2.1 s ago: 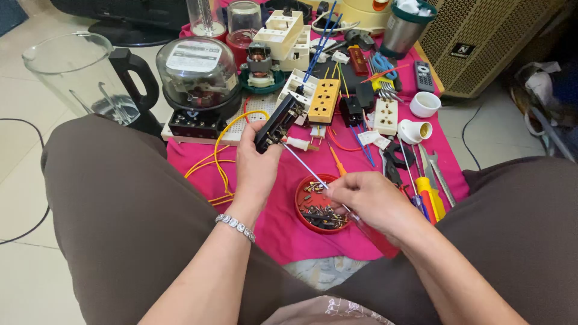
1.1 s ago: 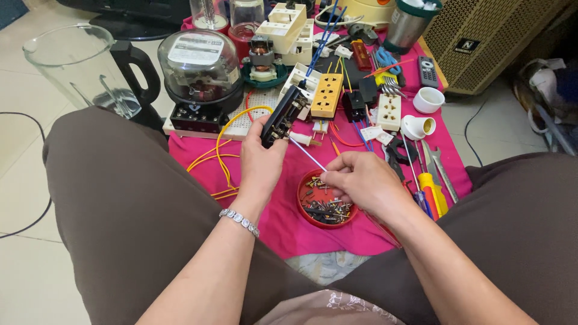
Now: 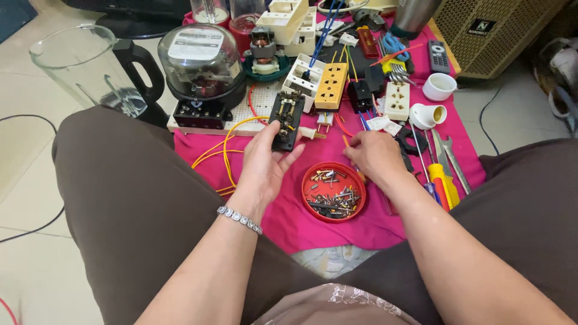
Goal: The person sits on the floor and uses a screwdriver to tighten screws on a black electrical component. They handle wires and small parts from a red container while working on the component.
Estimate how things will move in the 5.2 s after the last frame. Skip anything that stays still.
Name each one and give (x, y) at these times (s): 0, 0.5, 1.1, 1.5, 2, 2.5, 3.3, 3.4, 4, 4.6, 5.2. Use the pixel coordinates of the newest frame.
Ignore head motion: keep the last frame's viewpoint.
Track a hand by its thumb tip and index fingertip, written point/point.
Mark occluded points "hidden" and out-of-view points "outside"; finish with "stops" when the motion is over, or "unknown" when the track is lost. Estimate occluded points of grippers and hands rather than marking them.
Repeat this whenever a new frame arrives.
black electrical switch base with brass contacts: (285, 121) (293, 121) (293, 118) (294, 118) (295, 119) (294, 118) (295, 116) stops
small orange tester screwdriver: (354, 159) (332, 134) (312, 140) (313, 138) (313, 138) (314, 140) (311, 135) (311, 134) (312, 133) (310, 137) (316, 134)
right hand: (348, 149)/(353, 147) (332, 136)/(323, 122) (316, 140)/(304, 126) (317, 138)/(304, 123) (317, 140)/(305, 124) (319, 141)/(305, 125) (318, 138)/(304, 125) (317, 138)/(305, 125) (315, 136)/(300, 117) (316, 137)/(299, 113) (320, 135)/(304, 116)

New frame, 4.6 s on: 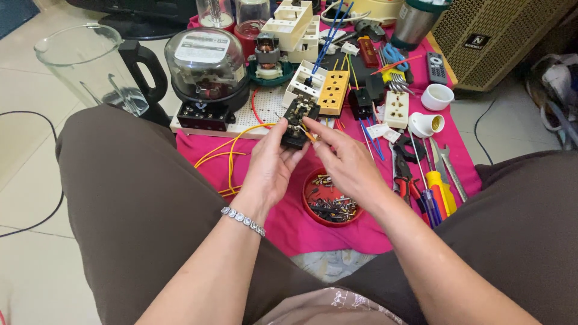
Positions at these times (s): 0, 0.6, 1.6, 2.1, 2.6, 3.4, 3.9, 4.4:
black electrical switch base with brass contacts: (299, 122) (302, 123) (300, 122) (293, 126) (279, 114) (305, 122) stops
small orange tester screwdriver: (317, 144) (322, 142) (316, 141) (322, 146) (336, 169) (365, 179) (387, 187) (387, 187)
left hand: (284, 117)/(289, 124) (286, 118)/(291, 125) (291, 121)/(290, 120) (289, 126)/(283, 124) (279, 123)/(267, 113) (304, 137)/(294, 118) stops
right hand: (319, 144)/(303, 120) (323, 142)/(307, 123) (317, 144)/(304, 122) (323, 145)/(309, 125) (327, 149)/(319, 131) (320, 155)/(321, 143) (322, 138)/(312, 158) (321, 150)/(322, 156)

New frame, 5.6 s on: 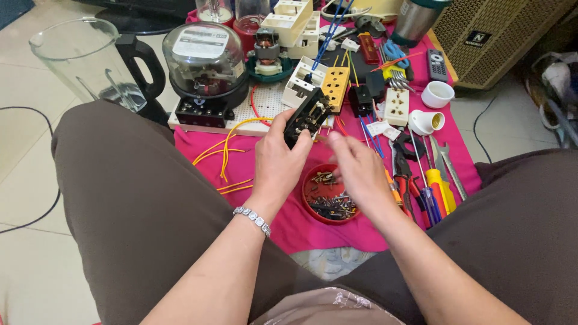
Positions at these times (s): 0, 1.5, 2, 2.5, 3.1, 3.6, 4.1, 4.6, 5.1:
black electrical switch base with brass contacts: (307, 117) (309, 115) (323, 120) (322, 118) (323, 120) (325, 121) (323, 117) stops
looped pair of yellow wires: (231, 132) (231, 129) (237, 123) (238, 123) (238, 120) stops
left hand: (308, 132)/(297, 111) (313, 133)/(300, 106) (321, 144)/(318, 123) (320, 143)/(316, 115) (318, 144)/(316, 118) (316, 151)/(318, 120) (317, 144)/(317, 117) (314, 143)/(312, 117) (314, 140)/(312, 115)
right hand: (332, 134)/(328, 151) (334, 136)/(328, 157) (311, 142)/(319, 129) (328, 132)/(324, 139) (323, 138)/(323, 137) (334, 120)/(320, 142) (324, 129)/(323, 142) (325, 137)/(326, 146) (348, 120)/(330, 143)

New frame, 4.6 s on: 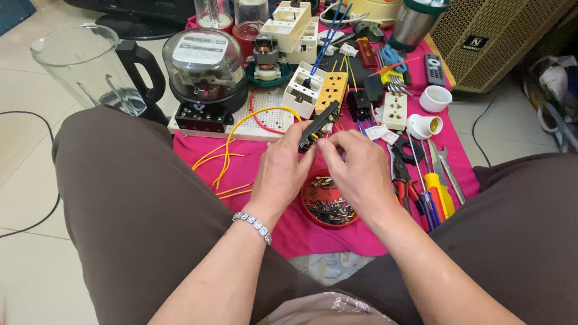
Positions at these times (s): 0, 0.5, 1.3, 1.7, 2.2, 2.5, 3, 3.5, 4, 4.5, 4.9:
black electrical switch base with brass contacts: (319, 126) (319, 124) (310, 126) (310, 127) (315, 133) (326, 144) (334, 141) (356, 127) (350, 128) (331, 155) (285, 120)
looped pair of yellow wires: (236, 125) (237, 126) (239, 136) (239, 137) (241, 144) (242, 149) (220, 152) (208, 159) stops
left hand: (313, 150)/(312, 124) (313, 147)/(311, 123) (314, 145)/(305, 127) (312, 146)/(303, 129) (309, 136)/(308, 131) (292, 120)/(316, 135) (262, 112)/(224, 103) (262, 146)/(243, 114) (285, 143)/(286, 119) (319, 149)/(321, 159) (277, 125)/(278, 128)
right hand: (324, 144)/(325, 153) (346, 128)/(330, 150) (324, 154)/(326, 159) (324, 154)/(325, 159) (338, 137)/(330, 142) (348, 133)/(341, 144) (360, 131)/(349, 142) (378, 135)/(365, 139) (372, 134)/(359, 141) (349, 139)/(344, 149) (374, 181)/(381, 179)

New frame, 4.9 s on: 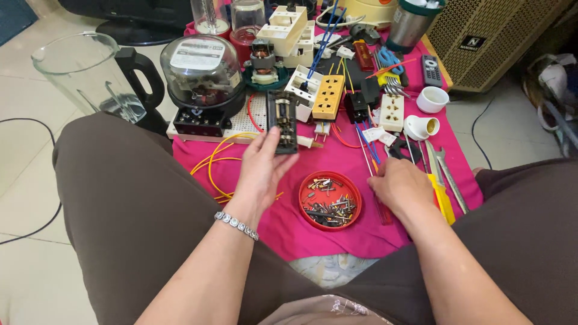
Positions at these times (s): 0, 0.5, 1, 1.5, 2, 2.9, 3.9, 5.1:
black electrical switch base with brass contacts: (283, 123) (272, 128) (277, 125) (278, 125) (282, 126) (284, 123) (286, 112) (287, 118)
long screwdriver with clear red handle: (372, 175) (371, 168) (346, 187) (348, 185) (348, 188) (350, 184) (344, 194) (342, 189)
right hand: (374, 182)/(381, 179) (372, 172)/(373, 169) (350, 193)/(343, 188) (350, 193)/(344, 187) (344, 196)/(345, 187) (352, 185)/(351, 197) (344, 186)/(334, 196) (342, 190)/(335, 189)

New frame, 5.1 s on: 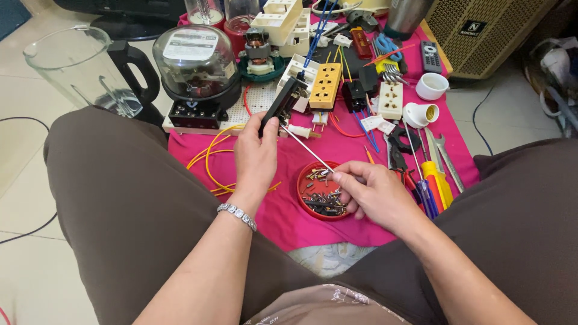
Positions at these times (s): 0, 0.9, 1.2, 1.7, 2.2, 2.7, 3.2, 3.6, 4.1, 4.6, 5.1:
black electrical switch base with brass contacts: (282, 107) (276, 107) (278, 108) (282, 110) (263, 110) (294, 108) (353, 87) (412, 79) (409, 67) (426, 76) (418, 83)
long screwdriver with clear red handle: (340, 178) (345, 177) (343, 177) (344, 178) (364, 165) stops
left hand: (275, 121)/(278, 117) (271, 122)/(275, 121) (274, 122)/(278, 121) (277, 123)/(281, 123) (257, 118)/(257, 119) (286, 111)/(287, 117) (307, 121)/(307, 115) (303, 122)/(307, 117) stops
right hand: (339, 178)/(333, 178) (343, 176)/(334, 179) (341, 178)/(332, 180) (344, 177)/(335, 181) (363, 167)/(359, 166) (348, 146)/(349, 141) (369, 107)/(363, 111) (425, 89)/(421, 89) (424, 74)/(418, 78) (443, 83)/(444, 86) (433, 93)/(435, 90)

